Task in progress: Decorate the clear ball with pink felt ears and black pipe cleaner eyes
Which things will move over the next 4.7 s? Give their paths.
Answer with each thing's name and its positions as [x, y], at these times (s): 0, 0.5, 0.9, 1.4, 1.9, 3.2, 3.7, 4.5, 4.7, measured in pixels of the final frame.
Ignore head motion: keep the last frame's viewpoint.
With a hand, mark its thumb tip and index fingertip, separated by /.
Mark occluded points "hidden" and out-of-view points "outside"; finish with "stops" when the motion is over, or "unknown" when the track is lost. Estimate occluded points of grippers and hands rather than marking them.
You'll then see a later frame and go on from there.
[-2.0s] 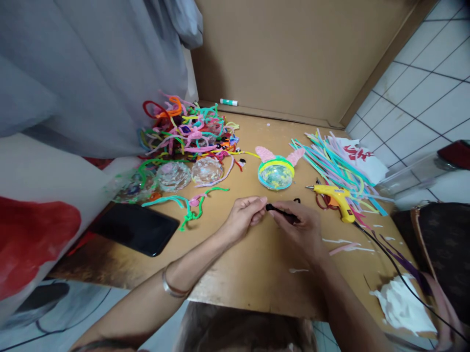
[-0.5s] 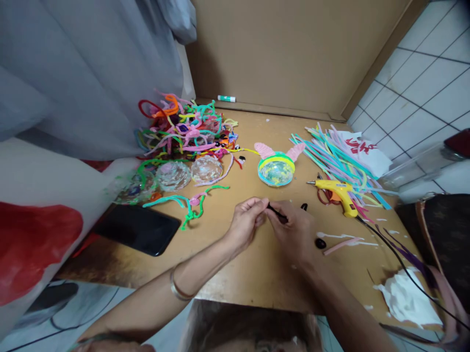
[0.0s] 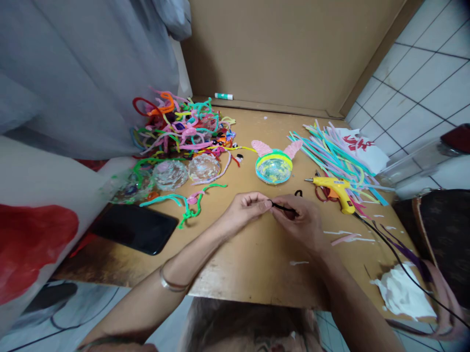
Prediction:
black pipe cleaner: [283, 207] [283, 204] [271, 207] [271, 211] [274, 203] [272, 209] [279, 206] [265, 200] [263, 199]
left hand: [275, 203]/[270, 209] [274, 203]/[264, 208] [268, 197]/[258, 204] [269, 201]/[263, 208] [272, 198]/[268, 207] [269, 200]/[264, 204] [270, 196]/[264, 210] [268, 195]/[261, 202] [266, 195]/[258, 203]
right hand: [273, 206]/[269, 206] [279, 203]/[274, 207] [266, 207]/[266, 211] [266, 206]/[270, 215] [271, 205]/[275, 210] [266, 206]/[265, 207] [271, 206]/[268, 203] [270, 210]/[267, 220] [266, 209]/[263, 219]

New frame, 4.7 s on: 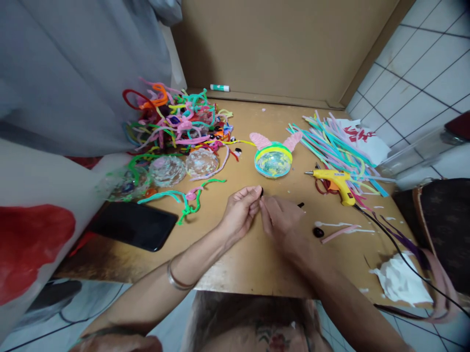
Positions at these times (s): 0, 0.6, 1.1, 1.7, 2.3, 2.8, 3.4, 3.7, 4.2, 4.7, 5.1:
black pipe cleaner: [262, 193] [254, 185] [270, 177] [274, 181] [285, 210] [286, 214] [277, 196] [276, 191] [281, 200] [276, 196] [277, 198]
left hand: [266, 189]/[257, 197] [239, 168]/[231, 177] [244, 169]/[234, 179] [254, 180]/[245, 186] [275, 198]/[271, 203] [281, 203]/[276, 207] [267, 192]/[255, 197] [268, 192]/[259, 197] [271, 198]/[266, 202] [267, 196]/[257, 198] [267, 196]/[257, 200]
right hand: [266, 203]/[263, 213] [271, 200]/[267, 206] [304, 180]/[305, 188] [327, 175]/[322, 191] [286, 191]/[283, 189] [283, 198]/[278, 203] [293, 182]/[284, 177] [272, 202]/[271, 185] [279, 203]/[271, 195] [296, 183]/[291, 184] [322, 196]/[316, 185]

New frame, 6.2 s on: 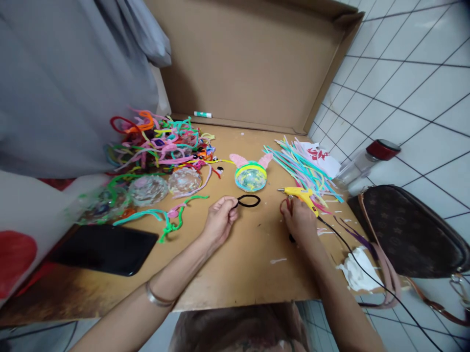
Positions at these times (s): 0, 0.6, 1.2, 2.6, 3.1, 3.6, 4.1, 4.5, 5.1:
black pipe cleaner: [248, 200] [243, 194] [242, 193] [246, 199] [243, 195] [249, 203] [252, 203] [252, 202] [248, 200]
yellow hot glue gun: [301, 196] [291, 209] [291, 209] [291, 209] [291, 209] [298, 209] [309, 199] [307, 196] [305, 198]
red-handled scissors: [289, 202] [298, 222] [288, 233] [270, 217] [267, 233] [269, 244] stops
left hand: [238, 202]/[234, 204] [234, 196]/[228, 202] [234, 195]/[226, 202] [239, 198]/[229, 206] [234, 194]/[223, 201] [242, 201]/[232, 207] [244, 202]/[234, 208] [243, 202]/[234, 208] [240, 199]/[233, 204]
right hand: [287, 206]/[291, 204] [299, 232]/[293, 223] [293, 240]/[294, 238] [259, 220]/[264, 225] [265, 244]/[262, 236] [308, 222]/[306, 216] [315, 212]/[315, 204] [317, 210]/[315, 200] [311, 215]/[312, 205]

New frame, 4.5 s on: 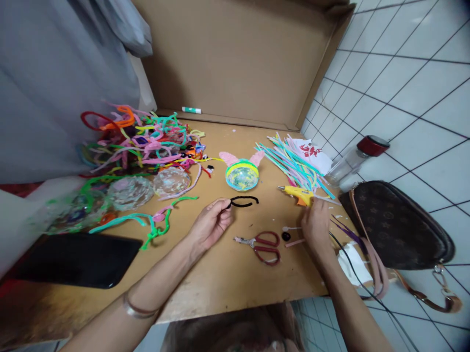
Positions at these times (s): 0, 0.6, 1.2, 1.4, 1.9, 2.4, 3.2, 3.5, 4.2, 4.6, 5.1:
black pipe cleaner: [242, 202] [239, 201] [238, 201] [246, 210] [247, 211] [246, 209] [244, 208] [242, 201] [238, 206] [237, 211] [244, 212]
yellow hot glue gun: [300, 195] [297, 197] [299, 198] [298, 197] [277, 205] [291, 187] [298, 199] stops
red-handled scissors: [261, 245] [261, 245] [279, 209] [282, 196] stops
left hand: [233, 203]/[224, 209] [230, 200]/[222, 206] [229, 200]/[221, 205] [236, 206]/[228, 212] [237, 208]/[230, 214] [236, 206]/[229, 212] [237, 204]/[233, 209] [234, 200]/[230, 205] [237, 205]/[233, 210] [234, 205]/[230, 211] [237, 206]/[235, 216]
right hand: [310, 208]/[307, 198] [303, 213]/[304, 203] [285, 210]/[296, 208] [302, 209]/[308, 205] [286, 219]/[287, 210] [295, 198]/[298, 192] [250, 202]/[243, 199] [263, 206]/[259, 211] [247, 212]/[242, 215] [234, 213]/[235, 213] [240, 213]/[241, 214]

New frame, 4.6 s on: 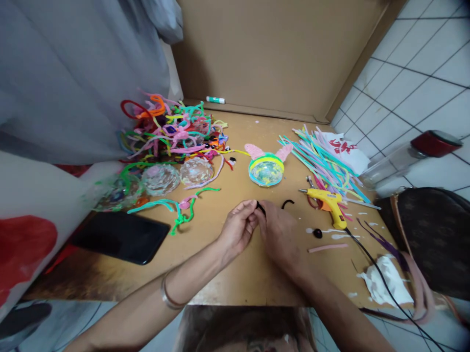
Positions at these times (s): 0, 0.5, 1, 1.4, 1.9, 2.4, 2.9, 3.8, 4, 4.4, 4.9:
black pipe cleaner: [261, 207] [268, 209] [272, 209] [273, 213] [265, 206] [262, 208] [266, 209] [262, 205] [261, 205] [260, 203] [262, 207]
left hand: [259, 202]/[253, 207] [262, 203]/[258, 212] [264, 201]/[259, 214] [269, 207]/[265, 217] [263, 202]/[258, 215] [260, 202]/[258, 213] [260, 201]/[256, 221] [262, 201]/[259, 206] [259, 201]/[257, 207] [259, 200]/[256, 205] [263, 202]/[260, 209]
right hand: [257, 209]/[258, 210] [264, 210]/[264, 211] [268, 211]/[263, 211] [267, 214]/[266, 221] [272, 209]/[268, 213] [258, 213]/[262, 220] [263, 214]/[267, 216] [271, 211]/[268, 217] [268, 214]/[264, 220] [268, 210]/[263, 212] [261, 211]/[260, 207]

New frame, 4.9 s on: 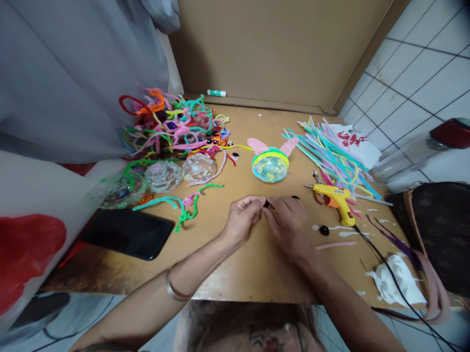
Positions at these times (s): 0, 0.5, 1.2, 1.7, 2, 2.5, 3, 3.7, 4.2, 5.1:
black pipe cleaner: [267, 204] [271, 205] [270, 199] [271, 197] [268, 201] [267, 201] [269, 202] [273, 192] [266, 169] [269, 196]
left hand: [268, 199]/[265, 206] [271, 200]/[269, 209] [265, 197]/[259, 204] [262, 196]/[258, 203] [266, 202]/[262, 207] [265, 200]/[262, 204] [266, 197]/[265, 206] [258, 189]/[260, 201] [255, 187]/[262, 193] [266, 196]/[263, 201]
right hand: [266, 208]/[265, 204] [269, 208]/[265, 203] [280, 203]/[278, 212] [278, 200]/[281, 189] [274, 203]/[270, 207] [265, 206]/[267, 192] [265, 206]/[263, 201] [271, 195]/[269, 189] [267, 174]/[265, 168] [278, 199]/[274, 204]

